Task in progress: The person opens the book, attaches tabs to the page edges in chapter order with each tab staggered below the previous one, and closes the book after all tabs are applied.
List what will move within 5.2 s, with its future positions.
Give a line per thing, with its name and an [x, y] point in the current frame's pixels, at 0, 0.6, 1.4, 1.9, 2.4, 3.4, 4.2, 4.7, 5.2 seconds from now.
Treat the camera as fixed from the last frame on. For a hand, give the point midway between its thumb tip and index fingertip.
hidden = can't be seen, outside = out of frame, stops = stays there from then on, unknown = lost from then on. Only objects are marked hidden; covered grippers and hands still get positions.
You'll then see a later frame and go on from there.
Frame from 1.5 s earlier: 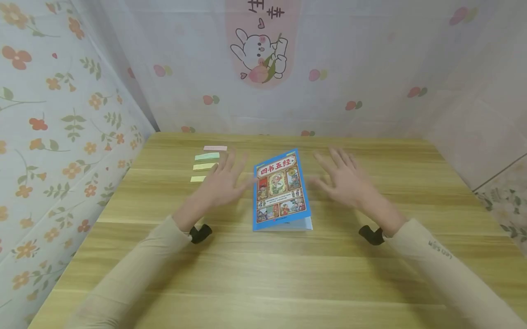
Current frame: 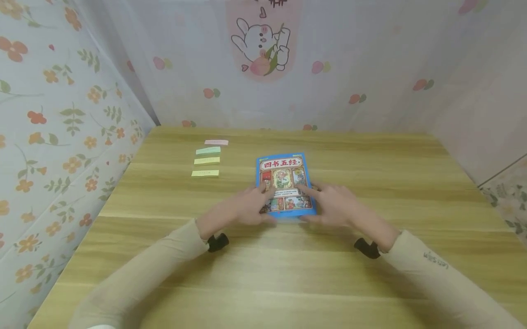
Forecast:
blue illustrated paperback book: [285, 186] [285, 182] [284, 182] [278, 180] [268, 176] [275, 179] stops
left hand: [280, 204] [281, 202] [278, 184] [265, 170] [245, 179] [255, 194] [255, 186] [256, 152] [254, 174]
right hand: [301, 202] [301, 195] [296, 177] [292, 200] [300, 201] [310, 198] [295, 173] [269, 181] [266, 194]

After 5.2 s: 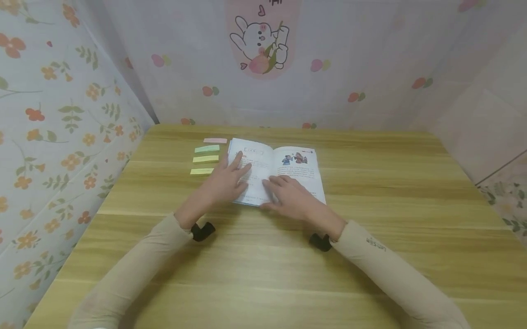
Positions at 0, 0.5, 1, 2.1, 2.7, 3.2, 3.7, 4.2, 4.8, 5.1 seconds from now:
left hand: [252, 173] [256, 190] unknown
right hand: [264, 193] [268, 189] [272, 157] [270, 161] [272, 182] [271, 195] [269, 207] [275, 212] stops

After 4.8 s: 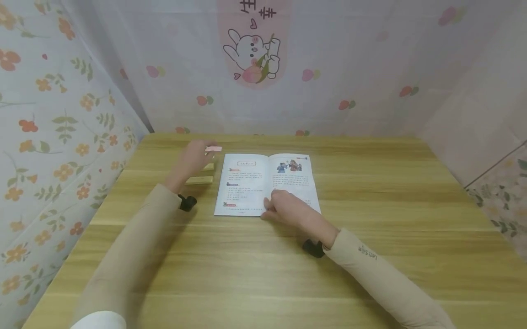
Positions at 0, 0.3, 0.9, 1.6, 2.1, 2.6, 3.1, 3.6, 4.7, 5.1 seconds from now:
pink sticky tab pad: [212, 148] [212, 148] [211, 149] [209, 145] [214, 137] [227, 139] [246, 145] [274, 162] [274, 166] [276, 160]
single pink sticky tab: hidden hidden hidden hidden hidden hidden hidden hidden [280, 159] [306, 138]
left hand: [218, 149] [210, 143] [208, 148] [204, 147] [208, 142] [221, 142] [241, 149] [266, 168] [267, 169] [271, 165]
right hand: [269, 218] [269, 218] [269, 219] [267, 217] [268, 216] [277, 191] [291, 171] [290, 160] [299, 157] [325, 139]

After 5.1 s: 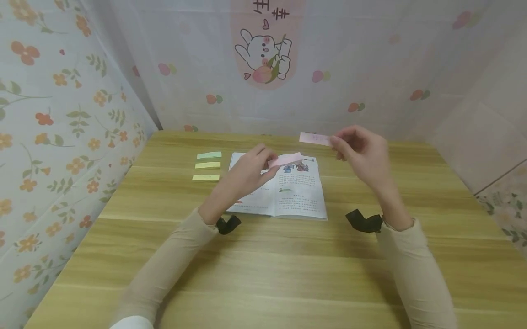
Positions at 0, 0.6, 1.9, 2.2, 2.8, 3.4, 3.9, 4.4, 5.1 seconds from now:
pink sticky tab pad: [286, 160] [311, 156] [350, 169] [353, 173] [357, 168] stops
single pink sticky tab: [316, 139] [345, 127] [380, 122] [377, 123] [367, 127] [354, 138] [334, 152] [327, 162] [325, 166]
left hand: [280, 165] [305, 160] [345, 171] [349, 174] [354, 168] [312, 167] [307, 178] [309, 183] [318, 180]
right hand: [336, 141] [367, 129] [399, 125] [397, 126] [386, 129] [372, 136] [349, 150] [341, 161] [338, 163]

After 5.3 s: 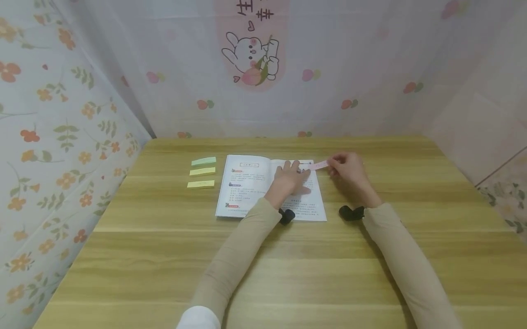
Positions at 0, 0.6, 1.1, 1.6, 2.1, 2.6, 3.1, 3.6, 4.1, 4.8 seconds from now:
single pink sticky tab: [320, 165] [319, 167] [319, 167] [320, 167] [320, 168] [320, 168] [320, 168] [320, 168] [316, 173] [307, 171]
right hand: [332, 162] [317, 170] [320, 171] [316, 173] [306, 183] [302, 198] [305, 207] [303, 208] [298, 205] [295, 193]

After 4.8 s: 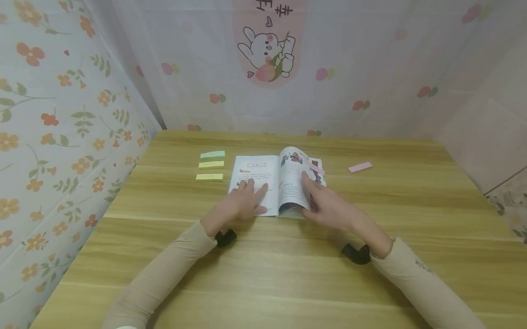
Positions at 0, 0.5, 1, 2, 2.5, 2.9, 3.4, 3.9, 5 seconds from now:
single pink sticky tab: [317, 170] [328, 147] [296, 122] [231, 158] [229, 162] stops
left hand: [270, 197] [272, 198] [276, 163] [266, 190] [267, 195] unknown
right hand: [304, 191] [305, 180] [290, 185] [279, 205] [276, 190] [277, 168] [276, 173] [277, 190] [277, 217]

